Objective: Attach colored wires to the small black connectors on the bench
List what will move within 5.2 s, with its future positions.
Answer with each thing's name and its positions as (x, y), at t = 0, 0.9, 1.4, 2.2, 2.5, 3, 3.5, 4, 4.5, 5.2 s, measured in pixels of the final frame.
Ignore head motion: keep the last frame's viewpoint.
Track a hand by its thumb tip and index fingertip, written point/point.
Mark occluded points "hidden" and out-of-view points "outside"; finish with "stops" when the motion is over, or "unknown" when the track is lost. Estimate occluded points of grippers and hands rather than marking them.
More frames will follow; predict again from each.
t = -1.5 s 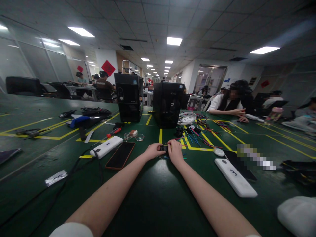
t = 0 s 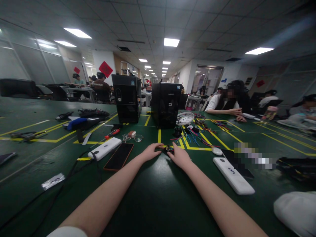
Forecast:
small black connector with colored wires: (166, 149) (201, 150) (202, 151) (201, 151) (201, 151) (202, 150) (201, 150) (202, 150) (202, 150) (188, 148)
right hand: (169, 152)/(172, 146) (200, 152)/(206, 154) (205, 147)/(203, 145) (204, 150)/(200, 148) (205, 147)/(203, 147) (210, 149)/(206, 147) (207, 150)/(204, 148) (210, 147)/(207, 146) (209, 152)/(206, 149) (189, 152)/(190, 150)

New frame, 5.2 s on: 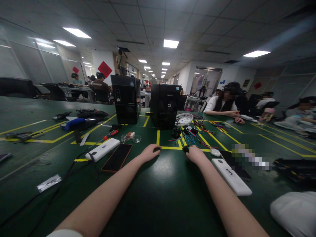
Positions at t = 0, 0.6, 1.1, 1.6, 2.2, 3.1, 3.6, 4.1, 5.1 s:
small black connector with colored wires: (186, 149) (159, 152) (160, 153) (160, 154) (159, 152) (159, 153) (157, 151) stops
left hand: (160, 150)/(162, 148) (158, 145)/(160, 146) (158, 146)/(160, 145) (158, 147)/(161, 146) (156, 146)/(159, 146) (161, 158)/(162, 150) (161, 156)/(161, 150) (162, 156)/(160, 150) (160, 153)/(160, 148)
right hand: (187, 153)/(188, 151) (161, 159)/(159, 147) (162, 159)/(160, 149) (162, 159)/(160, 152) (161, 158)/(157, 151) (164, 154)/(162, 153) (161, 153)/(159, 151) (163, 152)/(161, 152) (163, 154)/(162, 154)

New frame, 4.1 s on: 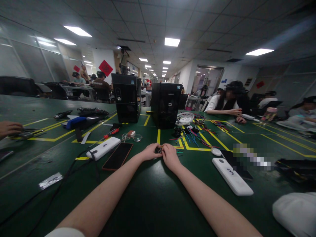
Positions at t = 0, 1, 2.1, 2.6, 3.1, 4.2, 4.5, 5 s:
right hand: (164, 152)/(161, 151) (163, 153)/(163, 153) (168, 150)/(166, 150) (168, 150)/(166, 150) (169, 148)/(168, 148) (168, 151)/(166, 151) stops

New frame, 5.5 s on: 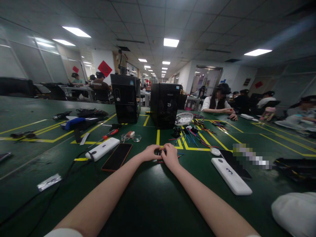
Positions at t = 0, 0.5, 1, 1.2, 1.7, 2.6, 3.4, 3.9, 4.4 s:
small black connector with colored wires: (159, 152) (160, 152) (159, 149) (159, 150) (161, 150) (163, 150) (194, 152) (204, 153) (205, 153)
right hand: (163, 151)/(162, 151) (166, 149)/(164, 148) (160, 160)/(158, 159) (162, 163)/(158, 157) (164, 164)/(164, 163) (168, 151)/(168, 146) (199, 155)/(196, 152) (211, 157)/(207, 153) (208, 147)/(209, 149)

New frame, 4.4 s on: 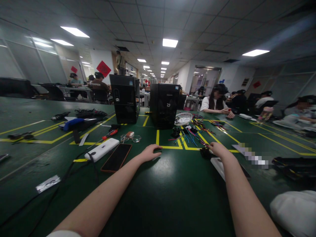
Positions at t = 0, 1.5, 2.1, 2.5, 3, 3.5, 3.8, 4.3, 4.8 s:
right hand: (207, 146)/(209, 149) (205, 149)/(203, 148) (210, 145)/(210, 145) (211, 148)/(209, 147) (210, 150)/(207, 149) (210, 150)/(207, 151) (210, 148)/(208, 149) (211, 153)/(206, 152) (210, 153)/(206, 152)

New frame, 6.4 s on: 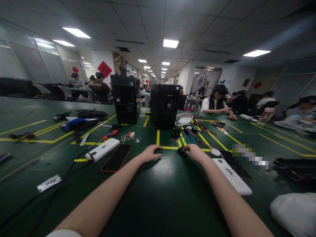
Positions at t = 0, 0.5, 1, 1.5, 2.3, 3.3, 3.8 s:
small black connector with colored wires: (182, 152) (160, 158) (161, 158) (161, 157) (158, 155) (159, 154) (161, 153)
left hand: (162, 155)/(163, 148) (164, 164)/(166, 157) (164, 164)/(167, 156) (164, 163)/(166, 156) (160, 151)/(163, 149) (159, 147)/(162, 146) (162, 149)/(163, 150)
right hand: (187, 151)/(183, 151) (165, 158)/(160, 158) (166, 156)/(163, 157) (165, 157)/(163, 157) (163, 159)/(161, 154) (163, 160)/(160, 153) (164, 155)/(163, 152)

